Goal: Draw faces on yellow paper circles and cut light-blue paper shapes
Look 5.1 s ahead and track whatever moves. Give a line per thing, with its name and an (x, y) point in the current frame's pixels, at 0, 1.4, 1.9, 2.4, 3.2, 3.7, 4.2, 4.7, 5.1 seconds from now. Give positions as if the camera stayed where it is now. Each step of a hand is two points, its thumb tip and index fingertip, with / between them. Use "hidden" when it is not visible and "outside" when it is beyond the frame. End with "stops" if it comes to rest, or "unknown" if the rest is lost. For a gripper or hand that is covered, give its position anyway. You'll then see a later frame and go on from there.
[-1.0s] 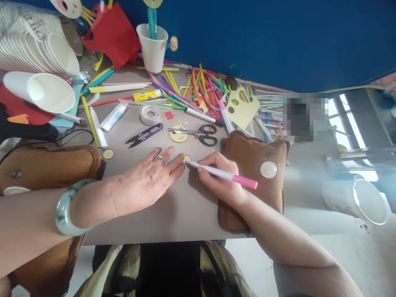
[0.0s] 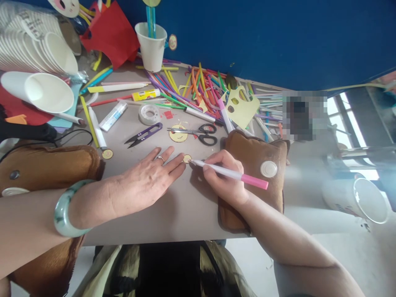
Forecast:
pink and white marker: (230, 173) (227, 172) (226, 173) (227, 172) (223, 173) (225, 172) (229, 172) (230, 167) (229, 160)
right hand: (207, 164)/(209, 168) (204, 164)/(207, 168) (204, 165)/(206, 169) (205, 164)/(207, 168) (199, 165)/(202, 167) (202, 164)/(204, 167) (205, 163)/(208, 166) (209, 158)/(211, 161) (210, 152)/(212, 155)

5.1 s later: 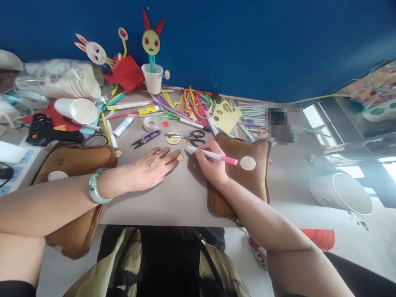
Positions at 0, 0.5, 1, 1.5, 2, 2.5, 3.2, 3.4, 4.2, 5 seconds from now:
small yellow paper circle: (180, 157) (172, 158) (141, 161) (128, 152) (126, 148) (126, 148) (126, 148) (126, 148) hidden hidden
purple thread snips: (147, 139) (147, 139) (147, 139) (147, 139) (147, 139) (147, 139) (147, 139) (147, 139) (147, 137) (134, 143)
left hand: (164, 169)/(178, 162) (154, 168)/(171, 161) (120, 176)/(142, 164) (113, 166)/(129, 154) (111, 163)/(117, 153) (113, 154)/(112, 155) (119, 155)/(121, 159) (119, 158)/(122, 159) (144, 141)/(141, 140) (132, 146)/(128, 144)
right hand: (198, 150)/(200, 152) (199, 152)/(200, 154) (198, 155)/(199, 157) (197, 156)/(199, 158) stops

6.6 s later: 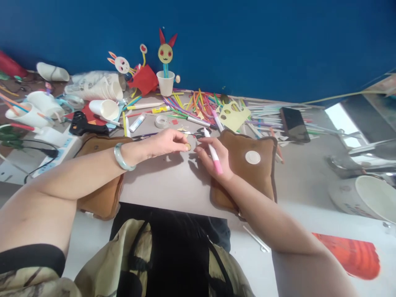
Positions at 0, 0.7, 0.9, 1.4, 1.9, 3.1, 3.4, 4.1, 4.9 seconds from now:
pink and white marker: (213, 151) (208, 151) (207, 152) (197, 156) (196, 156) (216, 158) stops
small yellow paper circle: (188, 147) (188, 155) (186, 156) (185, 159) stops
left hand: (190, 149)/(187, 150) (190, 157)/(189, 158) (184, 153)/(186, 151) (175, 161)/(178, 165) (172, 170)/(179, 168) (170, 171)/(183, 164) stops
right hand: (197, 147)/(198, 141) (190, 152)/(195, 144) (190, 154)/(193, 145) (189, 157)/(187, 149) (188, 157)/(187, 151) (196, 155)/(198, 155) (195, 158)/(197, 160) (192, 159)/(195, 160) (195, 157)/(197, 159)

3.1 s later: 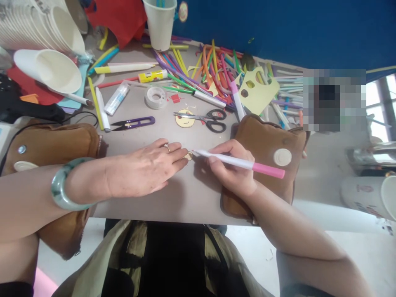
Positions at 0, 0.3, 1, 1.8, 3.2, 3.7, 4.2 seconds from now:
pink and white marker: (239, 163) (234, 164) (230, 164) (233, 162) stops
right hand: (209, 155)/(210, 155) (206, 158)/(208, 160) (201, 159)/(205, 160) (206, 157)/(208, 159) stops

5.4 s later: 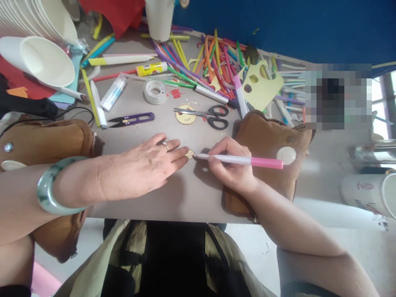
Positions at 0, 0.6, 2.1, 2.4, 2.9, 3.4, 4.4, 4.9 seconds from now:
pink and white marker: (239, 160) (236, 161) (212, 152) (209, 154) (208, 154) (207, 154) (194, 161) (140, 114)
small yellow paper circle: (190, 153) (190, 153) (167, 152) (122, 142) (104, 136) (102, 137) hidden hidden
left hand: (170, 174)/(192, 163) (170, 173)/(191, 164) (148, 167)/(162, 161) (114, 165)/(122, 150) (90, 159)/(103, 145) (67, 151)/(85, 137) (98, 148)/(103, 146) (96, 148)/(108, 142)
right hand: (210, 155)/(214, 159) (208, 156)/(211, 159) (203, 152)/(197, 148) (201, 156)/(194, 150) (199, 156)/(193, 150) (199, 157)/(193, 151) (186, 162)/(178, 156) (142, 120)/(131, 115)

